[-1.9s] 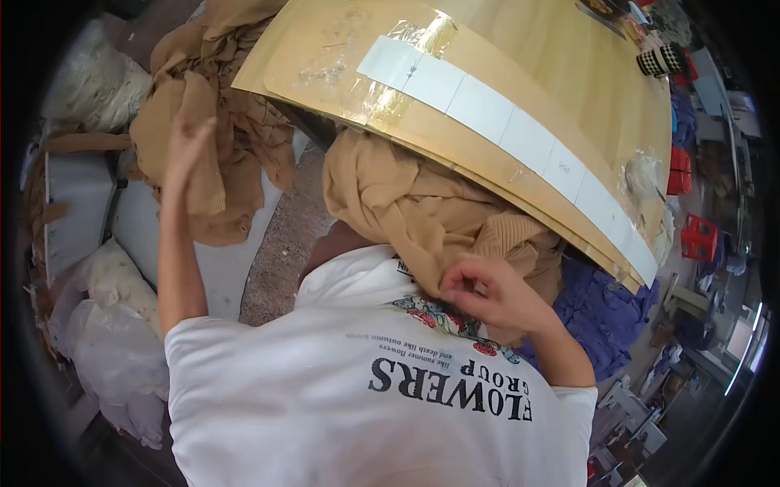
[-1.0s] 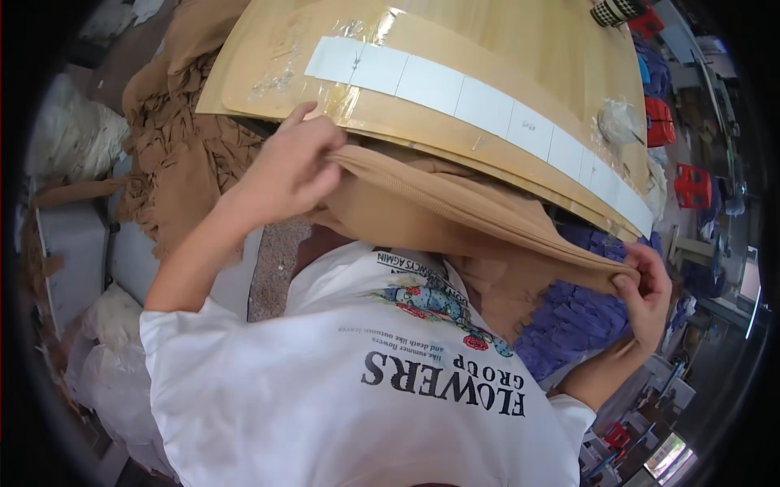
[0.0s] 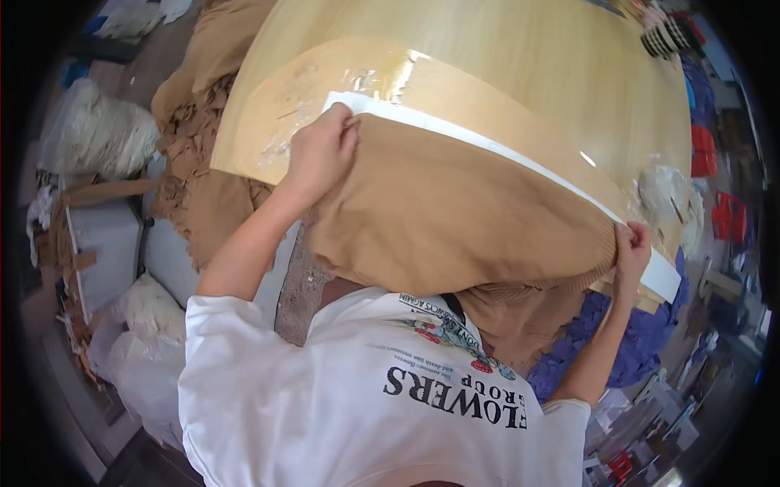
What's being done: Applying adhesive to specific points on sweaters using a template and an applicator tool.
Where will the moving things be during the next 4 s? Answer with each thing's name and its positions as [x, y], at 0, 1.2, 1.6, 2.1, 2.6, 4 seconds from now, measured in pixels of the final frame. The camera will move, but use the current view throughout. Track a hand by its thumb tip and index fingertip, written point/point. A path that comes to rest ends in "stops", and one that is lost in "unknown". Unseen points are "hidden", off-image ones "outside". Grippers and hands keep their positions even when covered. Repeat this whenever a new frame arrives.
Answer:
tan knit sweater: [463, 207] [484, 212] [476, 209] [480, 216] [468, 212] [420, 200]
thin applicator tool: hidden [665, 191] [666, 179] [685, 212] [627, 250] [503, 166]
left hand: [350, 129]/[343, 122] [585, 259]/[604, 237] [586, 274]/[599, 240] [587, 277]/[602, 241] [587, 277]/[602, 242] [596, 271]/[610, 235]
right hand: [618, 224]/[625, 226] [608, 228]/[621, 227] [662, 180]/[661, 177] [704, 223]/[696, 221] [625, 248]/[629, 246] [496, 172]/[506, 165]

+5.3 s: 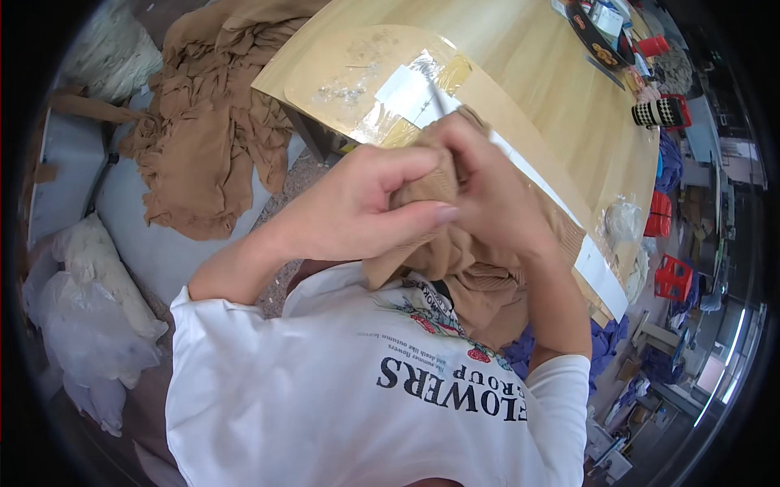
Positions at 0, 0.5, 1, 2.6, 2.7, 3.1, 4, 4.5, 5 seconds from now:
tan knit sweater: [445, 231] [607, 192] [576, 222] hidden hidden [535, 116] [522, 116] [521, 115] [532, 133]
thin applicator tool: [436, 100] hidden hidden hidden hidden [605, 233] [591, 246] [586, 244] [580, 248]
left hand: [446, 216]/[431, 208] [547, 273]/[552, 240] [514, 281]/[501, 278] unknown

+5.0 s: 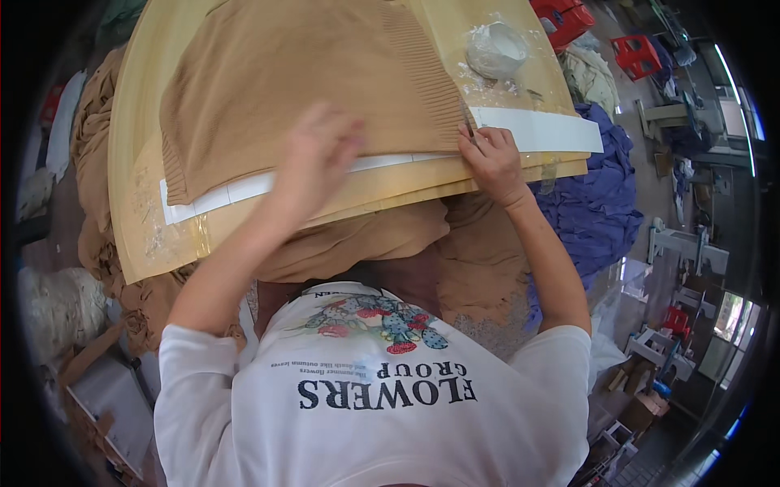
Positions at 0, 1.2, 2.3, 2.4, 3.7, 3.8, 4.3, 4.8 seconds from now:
tan knit sweater: [305, 85] [324, 84] [314, 96] [310, 97] [304, 75] [299, 67] [320, 94] [118, 207]
thin applicator tool: [470, 128] [518, 33] [479, 134] [469, 134] [234, 149] [225, 154] [521, 23] hidden
left hand: [347, 139]/[351, 126] [483, 194]/[480, 145] [486, 191]/[488, 148] [485, 191]/[487, 148] [504, 171]/[499, 141] [505, 170]/[501, 139] [332, 71]/[326, 22] [39, 227]/[42, 211]
right hand: [470, 151]/[465, 140] [518, 27]/[517, 30] [476, 132]/[482, 126] [465, 132]/[470, 126] [234, 154]/[238, 146] [228, 157]/[232, 148] [518, 16]/[528, 8] [308, 273]/[282, 259]

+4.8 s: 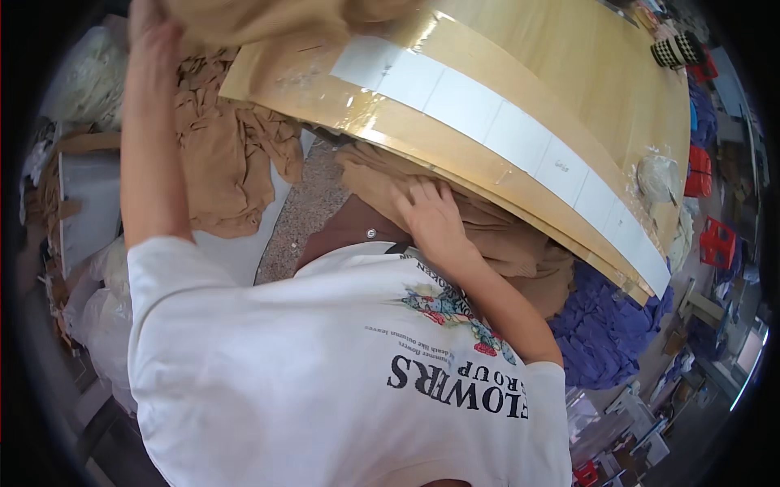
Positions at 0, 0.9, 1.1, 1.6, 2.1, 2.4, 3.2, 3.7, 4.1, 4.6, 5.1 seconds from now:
tan knit sweater: [451, 219] [424, 228] [415, 260] [412, 255] [324, 202] [355, 185] [459, 167] [472, 188] [461, 166] stops
left hand: outside [384, 160]/[404, 164] [359, 285]/[405, 233] [379, 281]/[377, 196] [149, 107]/[168, 59] [95, 73]/[125, 42] [372, 60]/[368, 60] [386, 51]/[387, 34] [587, 243]/[607, 228] [585, 250]/[602, 229] [585, 258]/[601, 228]
right hand: [412, 223]/[402, 194] [407, 311]/[391, 282] [427, 307]/[412, 275] [391, 223]/[406, 218] [429, 211]/[437, 192] [492, 288]/[509, 259] [624, 223]/[626, 222] [606, 227]/[615, 220] [604, 224]/[616, 222] [665, 195]/[670, 185] [680, 190]/[678, 187]

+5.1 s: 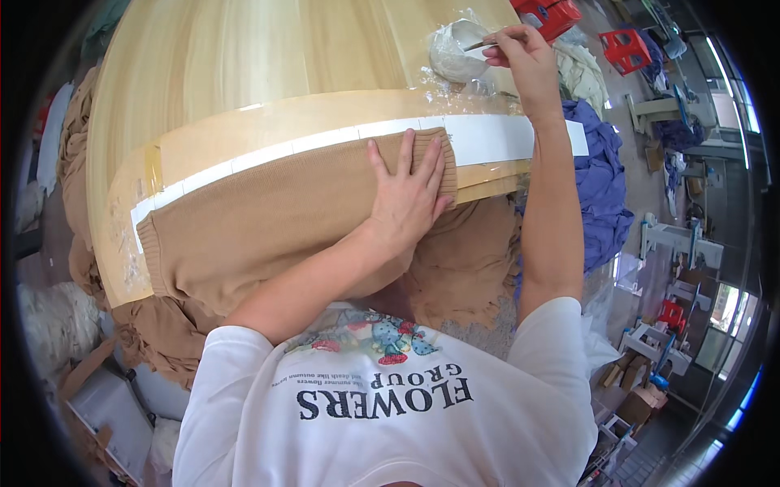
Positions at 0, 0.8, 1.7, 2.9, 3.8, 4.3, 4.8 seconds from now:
tan knit sweater: [286, 219] [282, 223] [272, 230] [249, 225] [261, 245] [185, 276] [262, 141]
thin applicator tool: [487, 44] [459, 144] [313, 158] [182, 170] [141, 244] hidden hidden
left hand: [446, 197]/[439, 155] [448, 196]/[444, 154] [458, 190]/[462, 148] [393, 226]/[403, 212] [217, 281]/[220, 270] [284, 331]/[283, 311] [246, 207]/[258, 198]
right hand: [491, 38]/[489, 38] [462, 142]/[464, 139] [312, 167]/[314, 158] [190, 183]/[178, 171] [190, 299]/[170, 299] [63, 201]/[57, 221] unknown

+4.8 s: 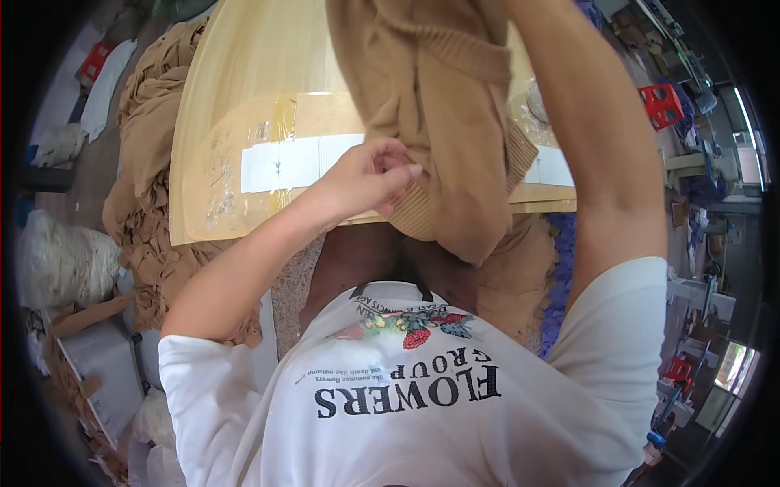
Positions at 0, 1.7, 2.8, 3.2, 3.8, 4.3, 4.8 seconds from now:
tan knit sweater: [439, 122] [586, 42] [362, 98] [391, 110] [425, 114] [428, 114] [414, 108]
thin applicator tool: hidden hidden [548, 153] [539, 162] [601, 171] [604, 131] [572, 95]

